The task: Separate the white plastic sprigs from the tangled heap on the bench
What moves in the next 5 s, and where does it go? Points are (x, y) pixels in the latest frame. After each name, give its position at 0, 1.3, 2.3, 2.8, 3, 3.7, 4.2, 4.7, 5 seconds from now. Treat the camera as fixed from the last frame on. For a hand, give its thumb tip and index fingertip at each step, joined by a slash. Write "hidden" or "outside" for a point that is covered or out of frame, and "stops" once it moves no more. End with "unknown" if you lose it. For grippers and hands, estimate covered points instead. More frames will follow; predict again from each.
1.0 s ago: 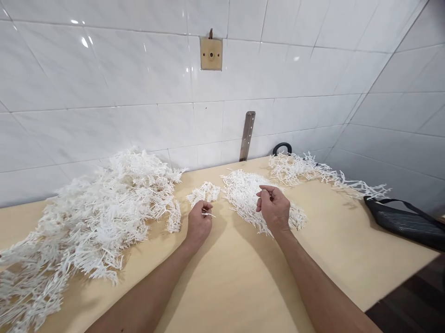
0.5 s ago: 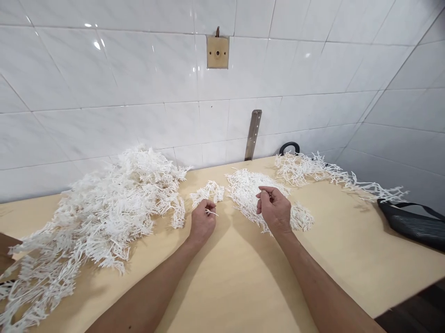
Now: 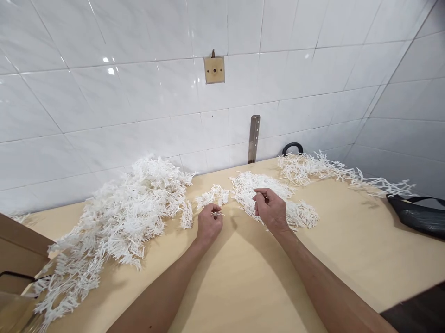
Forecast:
left hand: (218, 215)/(221, 211) (221, 222)/(224, 216) (209, 214)/(212, 203) (211, 200)/(212, 195) (220, 207)/(225, 199) (216, 206)/(217, 203) (219, 201)/(214, 206) (213, 197)/(211, 201) (214, 199)/(211, 201)
right hand: (258, 195)/(254, 193) (235, 203)/(229, 200) (230, 192)/(229, 194) (226, 186)/(229, 192) (225, 185)/(227, 192) (222, 194)/(221, 196) (222, 188)/(229, 197) (220, 190)/(224, 195) (221, 188)/(224, 194)

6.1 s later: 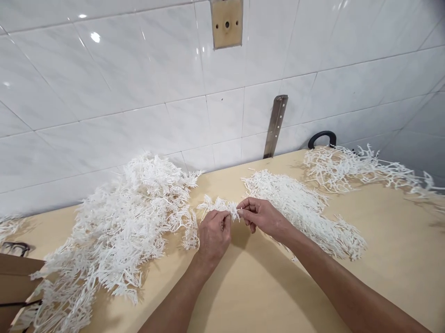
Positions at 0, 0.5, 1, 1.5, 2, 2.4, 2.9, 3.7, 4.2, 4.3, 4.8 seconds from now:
small white plastic sprig cluster: (222, 207) (224, 209) (225, 211) (223, 220) (229, 222) (230, 222) (230, 223) stops
left hand: (227, 217)/(233, 216) (232, 218)/(232, 215) (232, 216)/(226, 231) (229, 215)/(228, 222) (238, 220)/(228, 231) (239, 221)/(230, 232) (240, 223)/(229, 234) (241, 222)/(233, 231) (242, 221)/(235, 230) (243, 222)/(236, 232) (244, 223)/(235, 232)
right hand: (238, 211)/(238, 212) (241, 216)/(241, 217) (239, 219)/(243, 221) (241, 219)/(241, 220) (242, 216)/(240, 220) (243, 217)/(242, 221) (257, 209)/(254, 211) (245, 220)/(241, 221) (245, 221)/(242, 223) (245, 222)/(244, 224) (249, 221)/(248, 226)

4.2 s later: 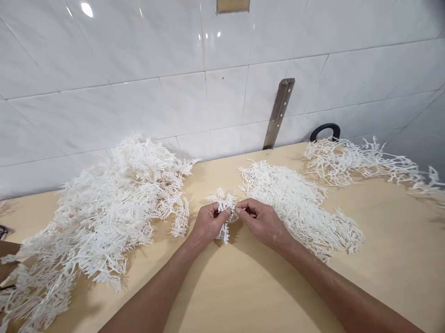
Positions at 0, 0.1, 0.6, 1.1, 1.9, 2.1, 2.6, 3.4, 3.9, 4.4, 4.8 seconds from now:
right hand: (238, 209)/(236, 211) (239, 210)/(237, 212) (243, 209)/(241, 215) (261, 200)/(261, 204) (242, 215)/(239, 216) (240, 216)/(239, 219) (240, 216)/(239, 221) (243, 215)/(243, 221) (262, 199)/(263, 204) (245, 212)/(239, 210) (236, 216)/(233, 221)

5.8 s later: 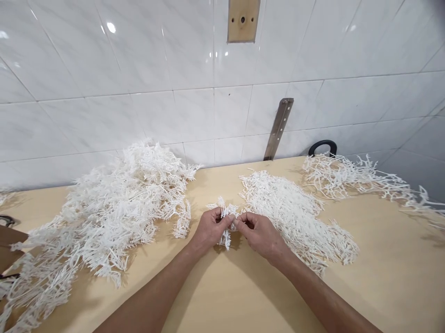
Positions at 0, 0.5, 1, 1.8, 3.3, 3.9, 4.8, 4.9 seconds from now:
left hand: (238, 215)/(230, 223) (236, 216)/(228, 226) (239, 217)/(227, 226) (237, 217)/(229, 227) (229, 207)/(226, 218) (235, 212)/(231, 221) stops
right hand: (235, 220)/(239, 230) (237, 221)/(236, 226) (239, 220)/(239, 225) (239, 221)/(237, 226) (269, 202)/(272, 205) (237, 219)/(233, 220) stops

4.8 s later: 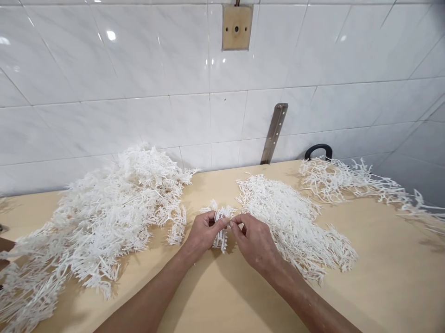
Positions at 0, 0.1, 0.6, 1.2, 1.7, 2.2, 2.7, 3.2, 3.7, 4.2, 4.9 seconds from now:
left hand: (232, 218)/(226, 228) (231, 218)/(225, 228) (233, 219)/(228, 228) (231, 219)/(221, 230) (224, 222)/(217, 231) (227, 222)/(220, 231) (229, 216)/(226, 224) (234, 220)/(229, 226) (232, 218)/(226, 226) (230, 218)/(225, 225) (225, 216)/(217, 226)
right hand: (234, 223)/(231, 228) (233, 223)/(230, 229) (235, 222)/(233, 228) (234, 224)/(228, 225) (233, 226)/(231, 234) (238, 220)/(237, 226) (264, 215)/(263, 216) (234, 228)/(230, 221) (233, 226)/(231, 226) (233, 225)/(231, 226) (230, 233)/(229, 238)

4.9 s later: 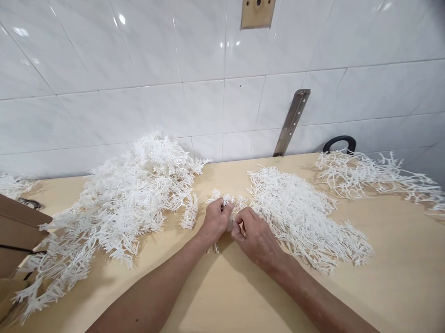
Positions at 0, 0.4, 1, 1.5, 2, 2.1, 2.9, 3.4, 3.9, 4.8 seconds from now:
small white plastic sprig cluster: (229, 206) (229, 211) (233, 213) (236, 216) (239, 217) (238, 215) (234, 213) (232, 215) (227, 211) (228, 211)
left hand: (236, 205)/(228, 214) (238, 203)/(232, 213) (245, 207)/(232, 215) (246, 212)/(236, 220) (251, 220)/(242, 223) (250, 219)/(239, 221) (245, 207)/(238, 212) (245, 205)/(238, 216) (238, 200)/(235, 207) (240, 205)/(236, 210)
right hand: (240, 220)/(239, 225) (274, 203)/(277, 207) (290, 196)/(296, 207) (286, 196)/(293, 199) (253, 213)/(251, 216) (253, 213)/(253, 215) (244, 214)/(245, 219) (244, 212)/(246, 218) (247, 213)/(244, 214) (246, 217)/(242, 215)

